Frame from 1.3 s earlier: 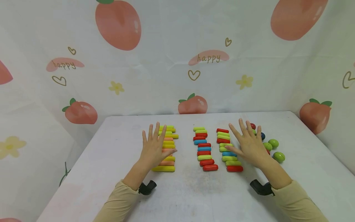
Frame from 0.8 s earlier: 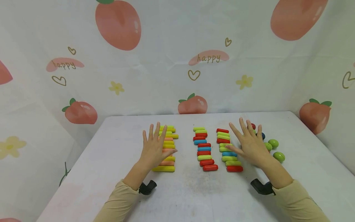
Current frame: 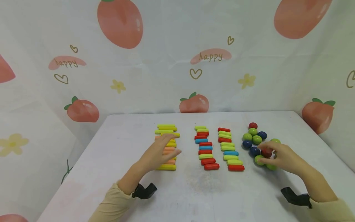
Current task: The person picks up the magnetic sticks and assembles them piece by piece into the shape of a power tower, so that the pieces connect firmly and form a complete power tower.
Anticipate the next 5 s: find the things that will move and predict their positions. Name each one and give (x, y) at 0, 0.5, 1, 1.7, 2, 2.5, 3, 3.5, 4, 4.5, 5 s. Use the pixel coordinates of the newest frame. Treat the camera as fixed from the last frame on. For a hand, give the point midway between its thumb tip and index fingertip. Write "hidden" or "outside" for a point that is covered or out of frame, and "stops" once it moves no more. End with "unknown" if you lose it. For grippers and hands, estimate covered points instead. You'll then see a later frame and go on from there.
short red magnetic stick: (212, 166) (212, 166) (212, 166) (211, 165) (208, 158) (205, 165) (199, 169) (186, 164) (186, 164) (196, 172) (204, 177)
green magnetic ball: (260, 160) (260, 161) (248, 154) (231, 156) (225, 152) (215, 153) (208, 156) (191, 150) (189, 150) (192, 157) (195, 168)
short red magnetic stick: (208, 162) (208, 162) (208, 162) (208, 162) (208, 162) (208, 162) (208, 162) (208, 161) (207, 158) stops
left hand: (177, 146) (200, 167) (212, 168) (208, 168) (204, 162) (205, 162) (204, 158) (189, 151) (188, 150) (193, 157) (200, 161)
right hand: (257, 156) (257, 162) (246, 155) (229, 157) (225, 153) (215, 153) (210, 154) (210, 163) (209, 162) (208, 156) (214, 152)

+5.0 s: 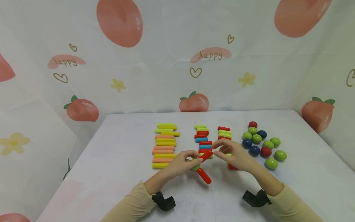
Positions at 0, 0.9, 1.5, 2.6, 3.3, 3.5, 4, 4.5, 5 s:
green magnetic ball: (195, 166) (188, 165) (192, 167) (193, 180) (184, 179) (185, 179) (189, 182) (200, 189) (199, 188)
short red magnetic stick: (206, 156) (198, 153) (200, 156) (195, 168) (186, 166) (186, 167) (188, 170) (194, 175) (192, 175)
dark blue magnetic ball: (254, 150) (254, 150) (225, 145) (195, 154) (186, 152) (186, 152) (188, 155) (186, 160) (184, 161)
short lime magnetic stick: (207, 156) (207, 156) (207, 156) (207, 156) (206, 157) (206, 157) (201, 155) (198, 156) (196, 156)
left hand: (200, 160) (193, 159) (196, 161) (195, 158) (187, 156) (187, 157) (190, 158) (193, 162) (190, 162)
right hand: (214, 151) (252, 150) (227, 144) (207, 150) (207, 159) (207, 158) (204, 155) (225, 139) (245, 143)

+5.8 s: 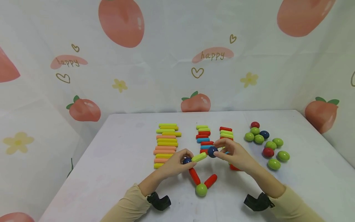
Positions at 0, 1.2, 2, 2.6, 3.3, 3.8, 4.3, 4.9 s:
short red magnetic stick: (211, 181) (211, 171) stops
green magnetic ball: (201, 190) (207, 184) (217, 188) (212, 185) stops
short red magnetic stick: (195, 176) (196, 176) (204, 180) (202, 175) stops
dark blue magnetic ball: (187, 162) (184, 165) (192, 173) (192, 166) stops
short lime magnetic stick: (199, 157) (196, 160) (203, 166) (204, 163) stops
dark blue magnetic ball: (212, 152) (207, 154) (213, 160) stops
short red magnetic stick: (234, 168) hidden hidden (235, 167) (225, 154) (215, 153) stops
short lime magnetic stick: (235, 162) (235, 162) (235, 162) (235, 162) hidden hidden (235, 162) (225, 165)
left hand: (194, 163) (194, 164) (195, 175) (192, 168) stops
right hand: (214, 150) (210, 168) (214, 164) (233, 170) (224, 158) (218, 152) (233, 165) (222, 165)

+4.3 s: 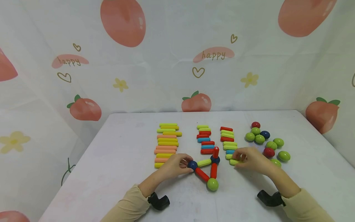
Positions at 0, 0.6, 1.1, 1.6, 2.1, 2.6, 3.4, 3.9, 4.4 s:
short lime magnetic stick: (236, 162) (226, 165) (214, 180) (214, 180) (218, 182) stops
short lime magnetic stick: (230, 157) hidden hidden (233, 159) (227, 146) (199, 160) stops
green magnetic ball: (250, 137) (250, 137) (250, 137) (250, 137) (250, 137) (250, 137) (250, 138) (250, 139) (232, 135)
right hand: (233, 165) (223, 165) (216, 172) (230, 163) (226, 148) (199, 161) (236, 132) (246, 137) (231, 133)

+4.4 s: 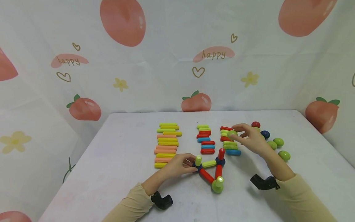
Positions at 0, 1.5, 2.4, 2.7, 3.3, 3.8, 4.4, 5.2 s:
green magnetic ball: (232, 135) (199, 154) stops
green magnetic ball: hidden (259, 139) (238, 140) (225, 168) (221, 177) stops
red magnetic ball: (269, 152) (269, 152) (269, 152) (269, 152) (269, 152) (269, 152) (268, 152) (234, 143)
left hand: (196, 167) (196, 168) (196, 168) (196, 168) (195, 165) (198, 156) stops
right hand: (231, 133) (258, 132) (240, 139) (226, 165) (222, 175) (223, 172) (264, 149) (236, 142)

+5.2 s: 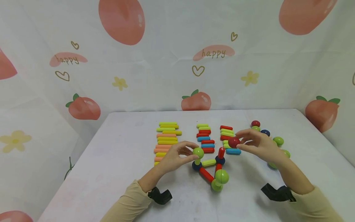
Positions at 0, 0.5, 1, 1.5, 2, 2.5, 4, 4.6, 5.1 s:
red magnetic ball: (234, 142) (223, 147) stops
long yellow magnetic stick: hidden hidden hidden (168, 165) (175, 165) (199, 168) (210, 172) stops
left hand: (196, 153) (196, 153) (194, 151) (176, 164) (178, 163) (192, 166) (205, 166) (205, 164) (205, 162)
right hand: (236, 142) (225, 148) stops

